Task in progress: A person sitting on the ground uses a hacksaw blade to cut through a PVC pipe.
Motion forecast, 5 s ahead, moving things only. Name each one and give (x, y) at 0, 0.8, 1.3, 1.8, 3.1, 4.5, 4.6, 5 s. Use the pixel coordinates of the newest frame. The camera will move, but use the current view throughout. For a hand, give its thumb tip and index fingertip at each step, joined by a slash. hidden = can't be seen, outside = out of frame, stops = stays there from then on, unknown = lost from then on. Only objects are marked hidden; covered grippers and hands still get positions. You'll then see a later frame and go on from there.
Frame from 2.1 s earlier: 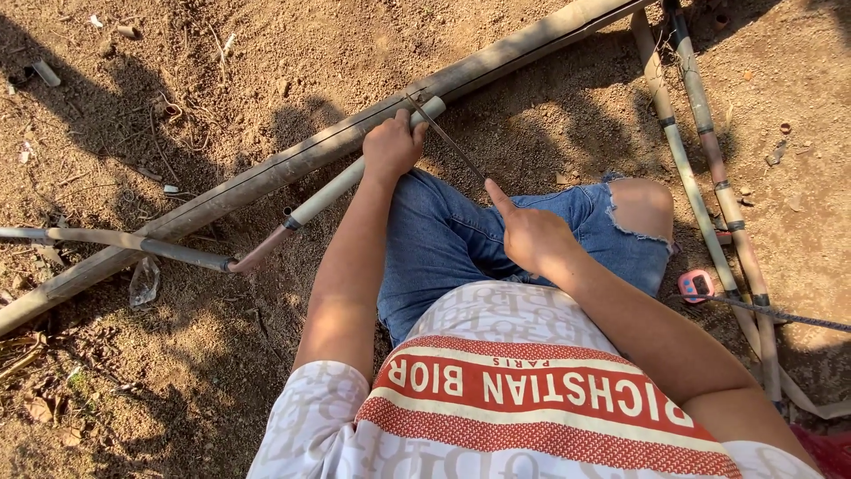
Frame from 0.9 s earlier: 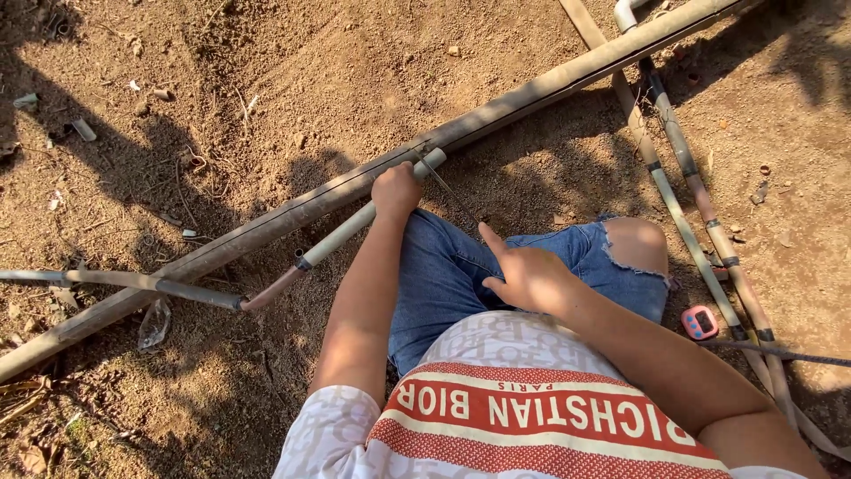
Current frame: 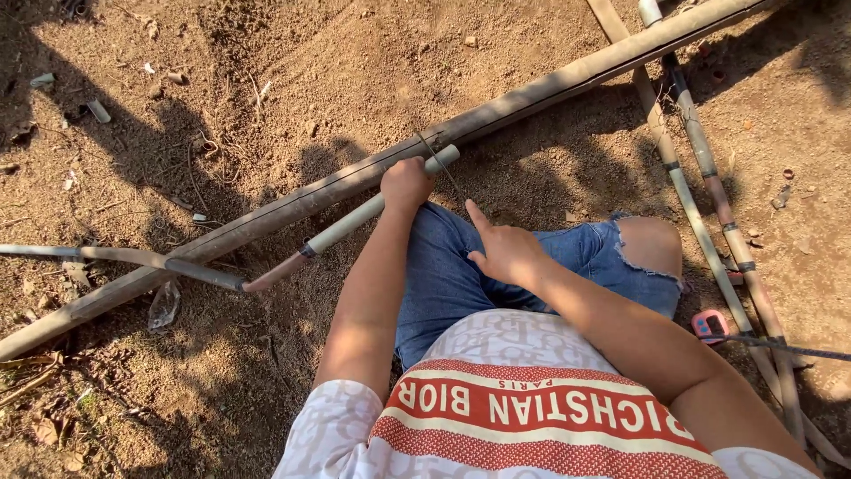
hacksaw blade with black grip: (448, 176) (464, 190) (461, 193) (452, 192) stops
right hand: (477, 249)/(474, 205) (502, 277)/(500, 225) (499, 281)/(498, 230) (484, 274)/(482, 224) (482, 265)/(479, 217) (477, 272)/(475, 217) (485, 279)/(483, 222) (482, 273)/(481, 220)

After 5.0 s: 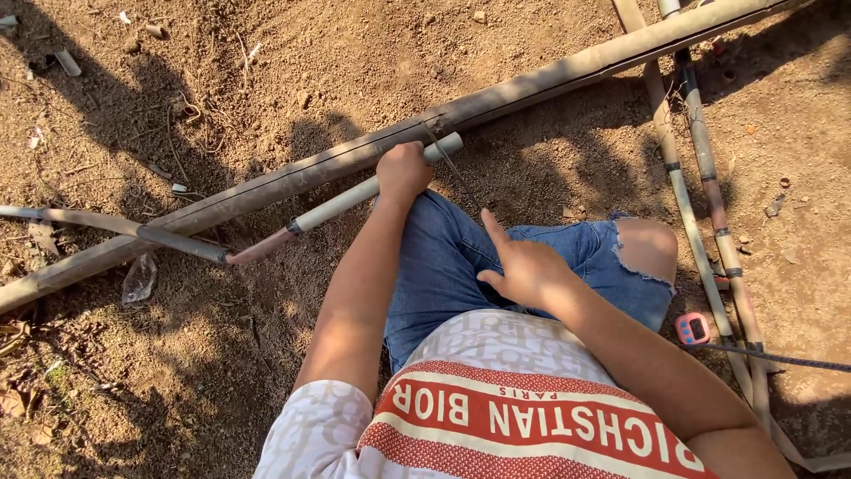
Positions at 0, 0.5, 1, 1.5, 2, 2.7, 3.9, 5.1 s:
hacksaw blade with black grip: (460, 177) (459, 173) (453, 165) (453, 165) (456, 170) (445, 158) (469, 167) (455, 161)
left hand: (422, 168)/(418, 162) (424, 171)/(420, 163) (421, 169)/(419, 160) (425, 168)/(419, 161) (417, 170)/(416, 162) (415, 170)/(414, 163) (449, 155)/(431, 151) (438, 166)/(423, 162)
right hand: (488, 270)/(490, 214) (484, 257)/(486, 204) (487, 249)/(485, 196) (479, 249)/(480, 197) (477, 255)/(481, 203) (467, 239)/(469, 189) (500, 256)/(504, 203) (487, 242)/(486, 193)

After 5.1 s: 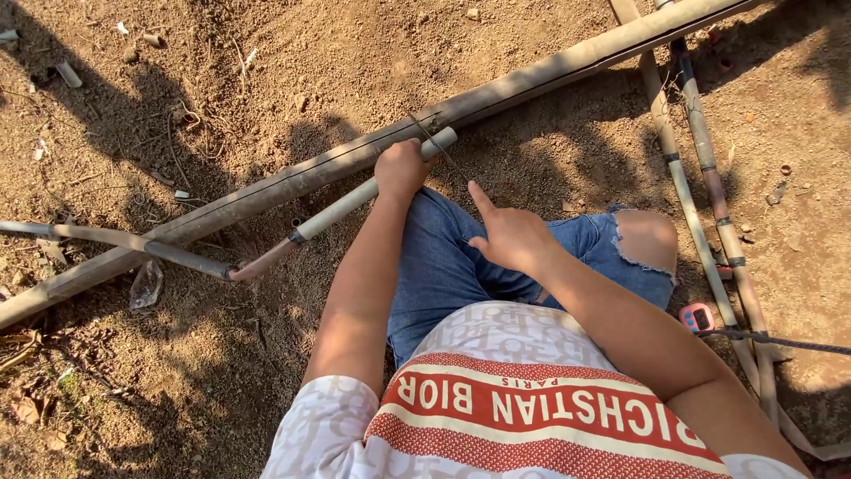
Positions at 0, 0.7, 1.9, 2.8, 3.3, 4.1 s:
hacksaw blade with black grip: (445, 156) (441, 156) (458, 170) (440, 158) (437, 151) (454, 169)
right hand: (479, 236)/(478, 187) (472, 236)/(473, 187) (492, 261)/(496, 207) (466, 243)/(468, 190) (461, 233)/(463, 180) (485, 264)/(486, 202)

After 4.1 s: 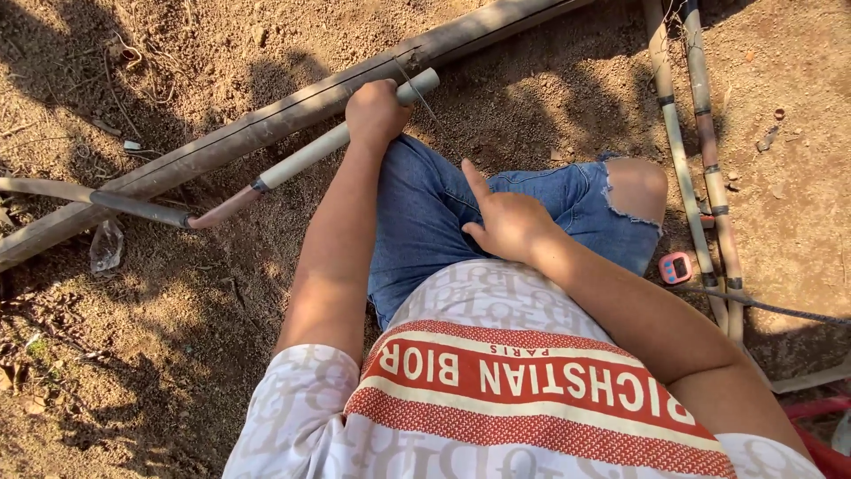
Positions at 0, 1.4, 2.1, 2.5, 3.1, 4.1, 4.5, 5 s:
hacksaw blade with black grip: (437, 122) (423, 114) (431, 128) (427, 133) (450, 74) (438, 90) (446, 103) (438, 107)
left hand: (403, 106)/(394, 104) (399, 125)/(393, 118) (400, 124)/(396, 116) (400, 120)/(392, 110) (391, 101)/(383, 92) (397, 105)/(389, 98) (401, 107)/(392, 95) (406, 107)/(393, 98)
right hand: (472, 226)/(473, 159) (457, 204)/(455, 151) (462, 228)/(462, 171) (453, 231)/(454, 173) (503, 195)/(501, 143) (504, 171)/(490, 130) (489, 188)/(490, 151) (488, 187)/(479, 167)

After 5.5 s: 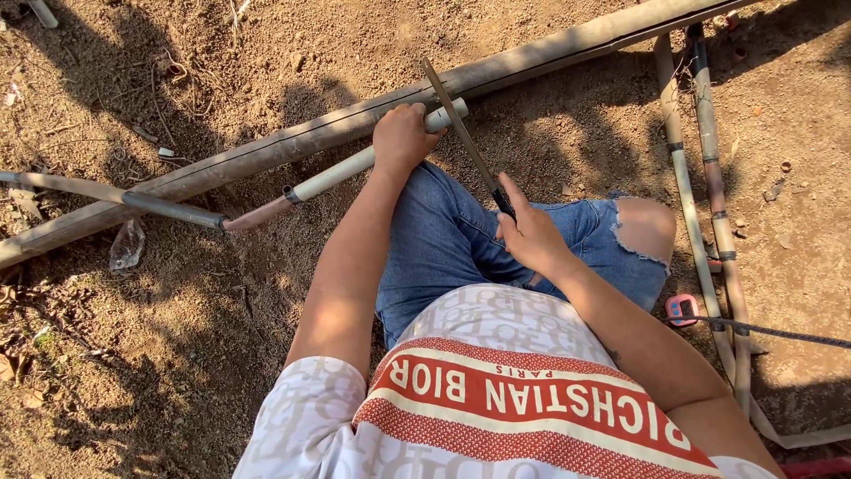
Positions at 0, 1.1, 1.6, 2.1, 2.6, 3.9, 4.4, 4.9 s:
hacksaw blade with black grip: (464, 133) (439, 134) (438, 126) (442, 124) (438, 121) (452, 143) stops
left hand: (436, 132)/(419, 122) (413, 135)/(407, 127) (413, 133)/(408, 125) (415, 131)/(409, 124) (415, 130)/(412, 127) (414, 126)/(413, 124) (413, 130)/(409, 123) (421, 124)/(410, 122)
right hand: (505, 217)/(504, 174) (490, 213)/(470, 173) (488, 208)/(469, 168) (491, 203)/(472, 162) (493, 209)/(475, 156) (503, 233)/(488, 188) (501, 215)/(484, 178) (500, 223)/(482, 182)

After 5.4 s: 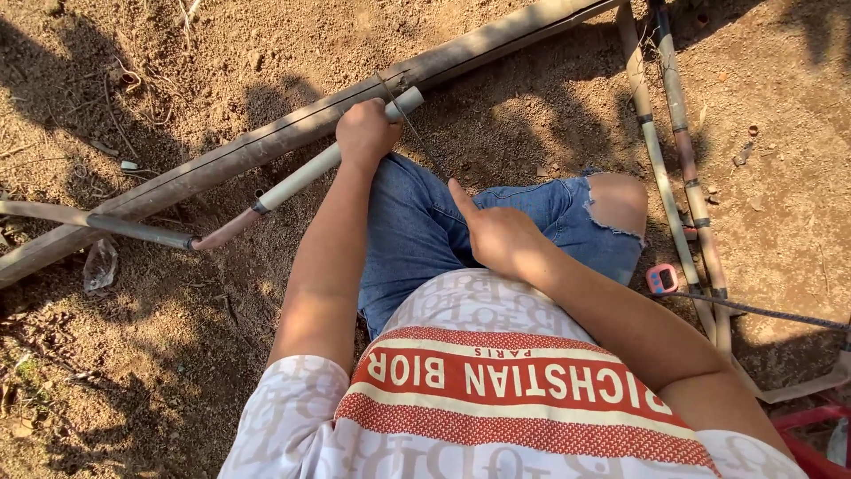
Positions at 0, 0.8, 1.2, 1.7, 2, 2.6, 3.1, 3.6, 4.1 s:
hacksaw blade with black grip: (419, 140) (416, 125) (421, 142) (420, 140) (397, 103) (401, 109) (399, 110) (405, 117) (404, 120)
right hand: (479, 223)/(457, 180) (474, 209)/(450, 159) (482, 241)/(461, 185) (483, 241)/(459, 186) (465, 204)/(441, 150) (465, 201)/(442, 159) stops

